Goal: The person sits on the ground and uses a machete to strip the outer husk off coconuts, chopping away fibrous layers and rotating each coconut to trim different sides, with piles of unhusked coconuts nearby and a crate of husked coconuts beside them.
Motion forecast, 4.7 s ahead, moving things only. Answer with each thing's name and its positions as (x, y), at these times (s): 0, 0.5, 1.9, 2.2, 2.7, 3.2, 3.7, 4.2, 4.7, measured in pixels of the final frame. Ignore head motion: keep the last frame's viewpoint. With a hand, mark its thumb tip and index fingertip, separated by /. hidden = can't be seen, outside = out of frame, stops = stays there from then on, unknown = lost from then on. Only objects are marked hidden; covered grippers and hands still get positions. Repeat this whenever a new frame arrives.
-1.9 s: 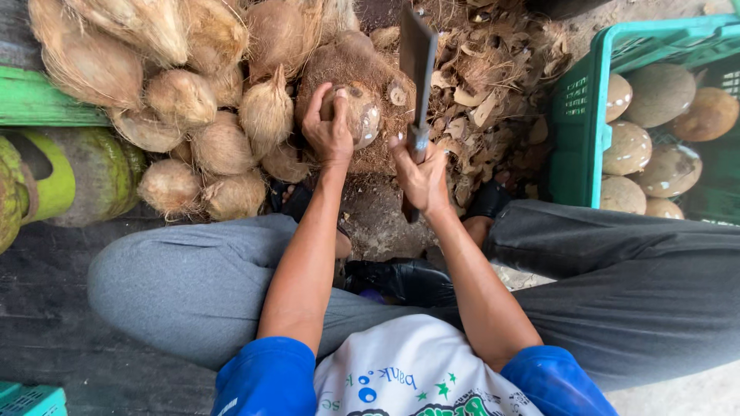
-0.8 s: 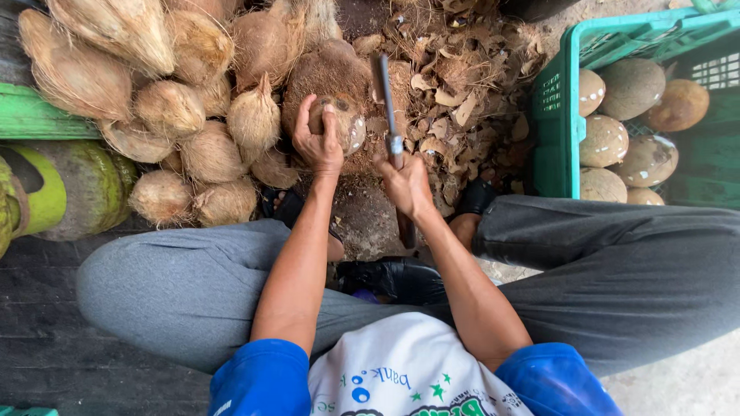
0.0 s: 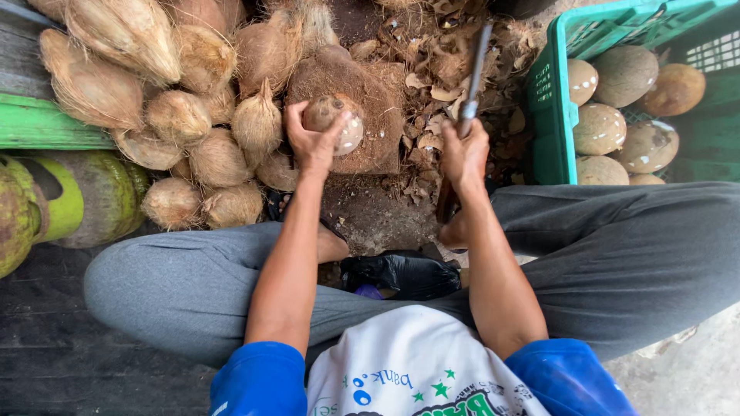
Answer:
partly shelled coconut: (333, 125) (349, 114) (353, 116) (349, 118) (350, 118) (349, 120) (346, 120) (339, 125) (346, 126)
machete with wooden handle: (467, 113) (411, 123) (410, 125) (392, 143) (405, 127) (402, 140) (390, 148) (392, 140) (392, 153)
left hand: (350, 112)/(308, 96) (318, 64)/(335, 90) (330, 71)/(339, 86) (327, 80)/(337, 88) (329, 79)/(340, 86) (327, 85)/(335, 93) (320, 86)/(333, 97) (324, 91)/(323, 100) (339, 97)/(321, 94)
right hand: (439, 122)/(449, 135) (393, 138)/(399, 148) (389, 138)/(401, 159) (374, 153)/(390, 169) (385, 142)/(396, 163) (377, 148)/(391, 170) (372, 157)/(384, 178) (374, 152)/(387, 171) (379, 159)/(383, 169)

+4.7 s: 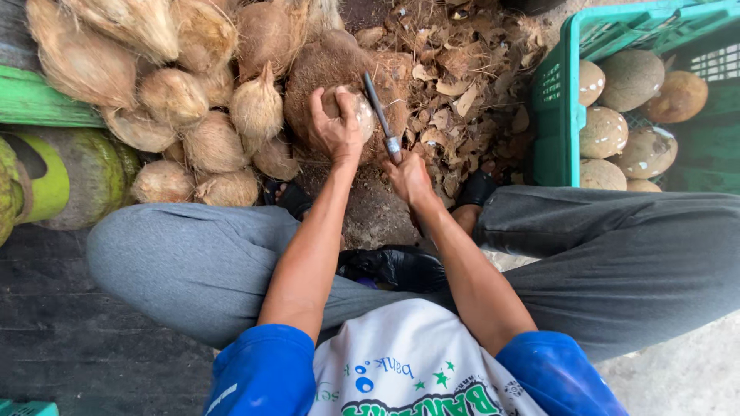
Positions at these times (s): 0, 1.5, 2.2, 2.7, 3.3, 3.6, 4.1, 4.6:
partly shelled coconut: (347, 116) (336, 115) (331, 113) (338, 113) (329, 113) (335, 112) (335, 117) (327, 112)
machete with wooden handle: (392, 146) (395, 137) (383, 138) (390, 124) (391, 132) (384, 145) (384, 144) (393, 146)
left hand: (342, 85)/(323, 81) (346, 86)/(301, 90) (315, 67)/(321, 84) (322, 73)/(328, 89) (316, 66)/(315, 79) (334, 70)/(315, 82) (322, 79)/(315, 95) (325, 69)/(317, 80)

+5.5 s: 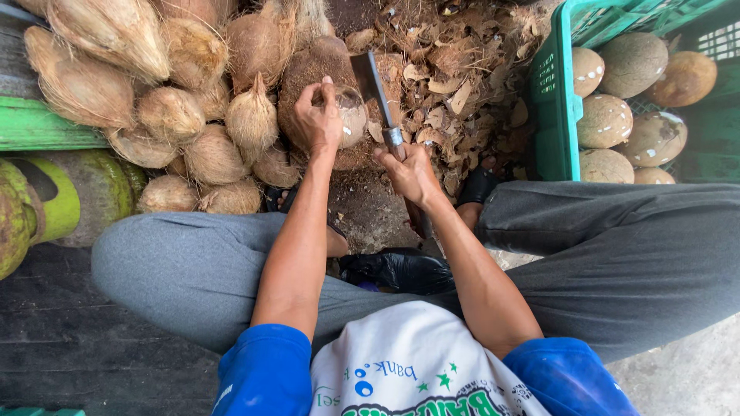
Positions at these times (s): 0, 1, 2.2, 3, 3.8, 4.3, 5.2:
machete with wooden handle: (393, 136) (407, 115) (382, 145) (390, 141) (386, 155) (385, 151) (382, 144)
right hand: (379, 149)/(388, 164) (384, 138)/(395, 162) (380, 159)/(379, 168) (375, 162)/(382, 173) (373, 166)/(378, 179) (371, 160)/(381, 179) (368, 162)/(381, 172)

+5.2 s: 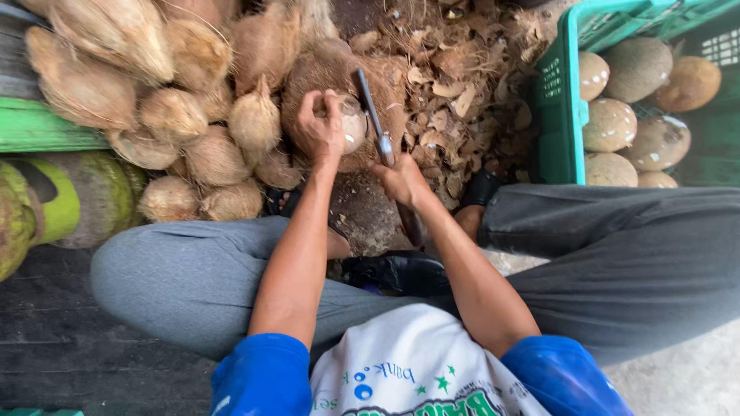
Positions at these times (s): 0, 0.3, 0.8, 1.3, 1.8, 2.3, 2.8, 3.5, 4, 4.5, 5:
partly shelled coconut: (340, 124) (342, 122) (340, 118) (342, 119) (347, 118) (343, 118) (332, 114) (339, 108) (373, 100) (343, 114) (351, 119)
machete with wooden handle: (385, 146) (414, 113) (400, 133) (396, 146) (402, 142) (405, 139) (400, 129) (467, 97) (448, 104) (423, 132) (410, 129)
left hand: (330, 84)/(328, 92) (330, 84)/(328, 92) (360, 99)/(324, 71) (327, 77)/(322, 88) (331, 85)/(319, 86) (325, 92)/(319, 89) (352, 99)/(303, 90) (348, 94)/(318, 72) (391, 95)/(357, 66) (331, 73)/(330, 80) (344, 81)/(344, 84)
right hand: (371, 163)/(384, 174) (385, 137)/(396, 162) (385, 150)/(390, 163) (383, 158)/(388, 172) (389, 157)/(399, 171) (392, 157)/(399, 172) (382, 147)/(397, 161) (443, 111)/(450, 128) (421, 116)/(432, 136) (406, 141)/(413, 158) (391, 145)/(405, 163)

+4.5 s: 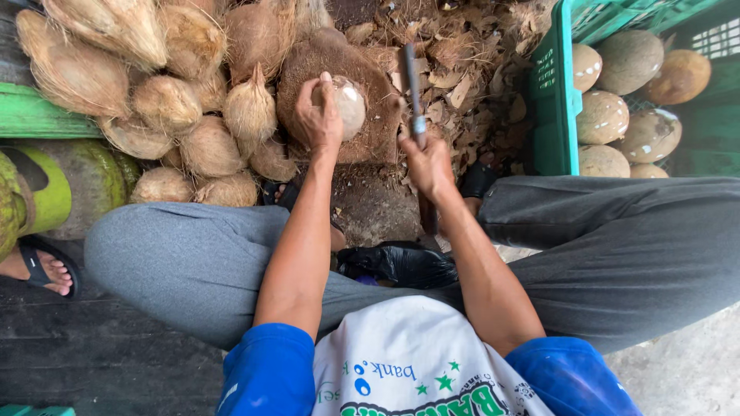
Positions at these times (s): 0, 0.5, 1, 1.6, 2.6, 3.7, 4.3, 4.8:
machete with wooden handle: (419, 126) (406, 122) (394, 137) (412, 117) (392, 138) (395, 140) (398, 136) (386, 138)
left hand: (327, 66)/(326, 74) (340, 74)/(340, 77) (338, 84)/(337, 85) (340, 86)/(339, 86) (339, 78)/(335, 89) (352, 85)/(345, 87) (344, 75)/(335, 84) (321, 73)/(325, 94)
right hand: (401, 135)/(409, 152) (387, 138)/(400, 156) (381, 150)/(400, 169) (392, 141)/(399, 161) (381, 154)/(388, 170) (387, 155)/(397, 167) (385, 151)/(387, 162) (378, 153)/(381, 161)

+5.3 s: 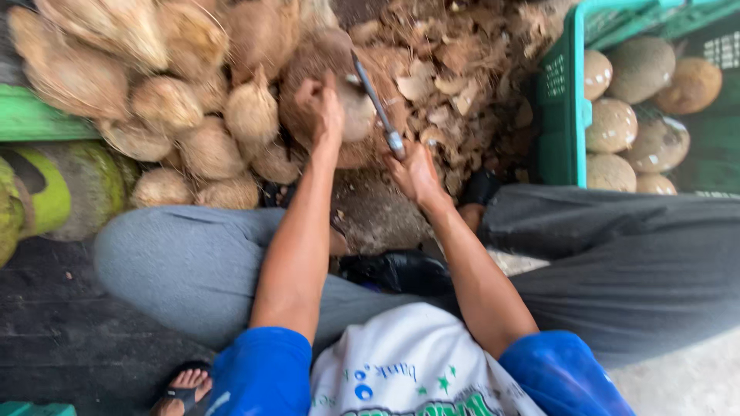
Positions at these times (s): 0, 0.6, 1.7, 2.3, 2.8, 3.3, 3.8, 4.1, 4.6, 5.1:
machete with wooden handle: (393, 140) (395, 134) (409, 126) (388, 146) (408, 135) (404, 128) (398, 136) (392, 141) (390, 142) (386, 146)
left hand: (330, 63)/(329, 89) (333, 76)/(335, 100) (341, 78)/(338, 99) (316, 78)/(331, 100) (321, 80)/(331, 94) (328, 74)/(335, 89) (337, 79)/(339, 87) (336, 78)/(335, 94) (329, 84)/(332, 93) (333, 89)/(306, 80)
right hand: (387, 153)/(394, 163) (390, 151)/(396, 159) (397, 146)/(411, 163) (392, 158)/(396, 167) (400, 151)/(409, 159) (385, 148)/(393, 166) (384, 159)/(388, 168) (380, 159)/(386, 172) (374, 156)/(386, 174) (373, 161)/(377, 169)

